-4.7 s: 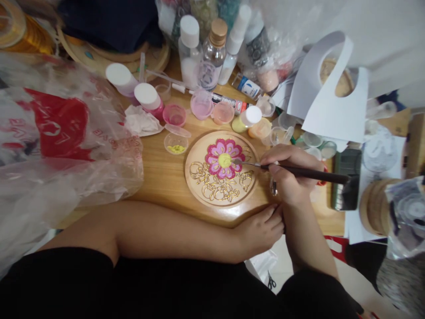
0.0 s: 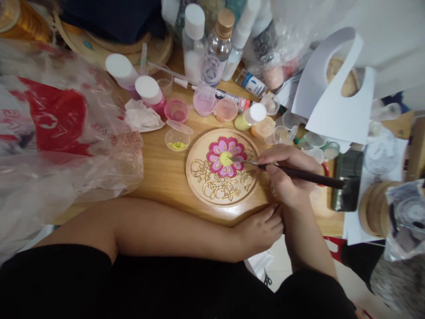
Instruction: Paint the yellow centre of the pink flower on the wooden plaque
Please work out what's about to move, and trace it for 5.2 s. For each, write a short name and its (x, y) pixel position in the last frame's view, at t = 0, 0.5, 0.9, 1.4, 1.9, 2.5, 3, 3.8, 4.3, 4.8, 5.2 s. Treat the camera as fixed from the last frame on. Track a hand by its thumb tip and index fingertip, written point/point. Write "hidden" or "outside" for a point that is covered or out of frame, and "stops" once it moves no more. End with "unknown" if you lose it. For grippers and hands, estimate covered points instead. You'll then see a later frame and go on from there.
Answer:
right hand: (266, 164)/(258, 167) (265, 170)/(258, 172) (260, 171)/(253, 172) (262, 169)/(253, 171) (267, 165)/(259, 167) (264, 165)/(257, 167) (265, 164)/(257, 166) (265, 161)/(257, 163) (262, 163)/(255, 163) (264, 162)/(255, 163) (267, 161)/(260, 163)

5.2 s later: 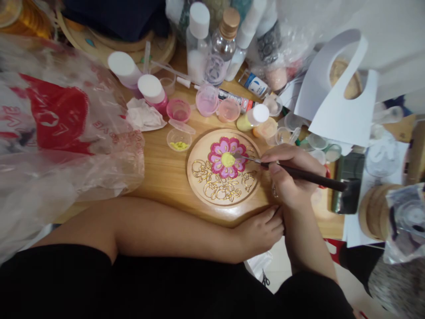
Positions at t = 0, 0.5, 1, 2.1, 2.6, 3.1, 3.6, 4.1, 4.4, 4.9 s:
palette knife with dark wooden handle: (290, 172) (287, 171) (286, 172) (286, 172) (284, 172) (283, 174) (293, 171) (291, 165) (310, 176) (321, 192)
right hand: (269, 162)/(262, 164) (269, 163)/(261, 165) (266, 164)/(259, 165) (267, 163)/(259, 164) (265, 165)/(257, 166) (262, 170)/(255, 169) (270, 162)/(262, 164) (275, 155)/(264, 160) (310, 165)/(283, 169) (303, 183)/(301, 180)

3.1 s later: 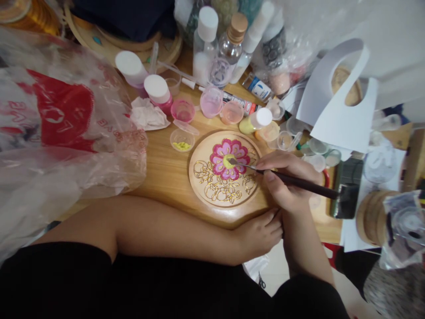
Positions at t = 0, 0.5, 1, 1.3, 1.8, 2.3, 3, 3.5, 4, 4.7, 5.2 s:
palette knife with dark wooden handle: (285, 178) (294, 175) (293, 169) (313, 180) (322, 197) (312, 171) (292, 170) (293, 172) (292, 171) (289, 167) (285, 165)
small clear plastic cup of yellow pigment: (182, 141) (182, 141) (182, 141) (182, 141) (182, 141) (182, 141) (182, 139) (219, 142) (212, 140) stops
left hand: (276, 237)/(280, 225) (277, 237)/(283, 225) (273, 236)/(277, 224) (270, 231)/(279, 221) (271, 233)/(279, 222) (188, 187)/(182, 174) (185, 150)/(174, 133) (214, 150)/(219, 131) (211, 150)/(215, 126) stops
right hand: (263, 172)/(257, 172) (273, 165)/(264, 167) (278, 159)/(267, 164) (313, 170)/(285, 173) (305, 187)/(303, 184) (309, 160)/(287, 166) (284, 157)/(270, 168) (287, 161)/(271, 169) (287, 160)/(271, 169) (286, 157)/(268, 164) (283, 154)/(268, 161)

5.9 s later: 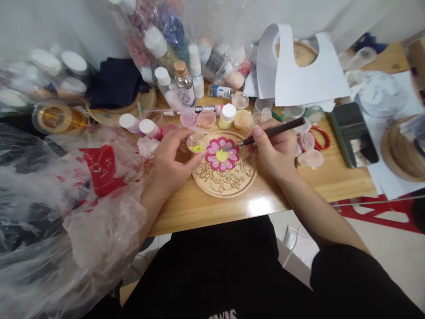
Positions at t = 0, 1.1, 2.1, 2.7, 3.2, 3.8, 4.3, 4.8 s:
palette knife with dark wooden handle: (264, 136) (259, 137) (270, 140) (254, 158) (277, 145) (266, 152) (262, 154) (261, 154)
right hand: (253, 128)/(250, 139) (249, 130)/(246, 142) (269, 134)/(258, 139) (242, 159)/(232, 157) (263, 141)/(257, 143) (250, 150)/(246, 157) (246, 150)/(242, 157) (245, 151)/(240, 156)

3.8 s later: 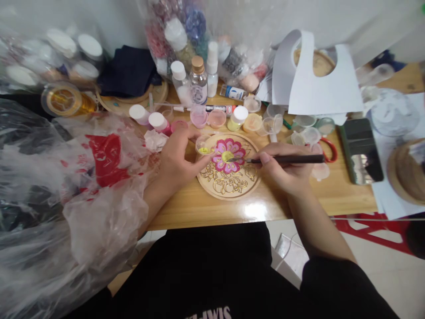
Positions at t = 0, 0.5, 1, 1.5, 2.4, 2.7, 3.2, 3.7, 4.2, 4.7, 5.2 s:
palette knife with dark wooden handle: (276, 159) (271, 160) (271, 160) (278, 155) (268, 146) (267, 144) (280, 142) (263, 155) (282, 145) (274, 146) (275, 146)
right hand: (259, 156)/(254, 162) (255, 155)/(250, 162) (253, 156)/(248, 160) (261, 150)/(255, 153) (257, 136)/(256, 147) (257, 133)/(255, 147) (277, 130)/(270, 141) (254, 154)/(249, 150) (272, 134)/(267, 145) (263, 139)/(260, 148) (262, 136)/(261, 148)

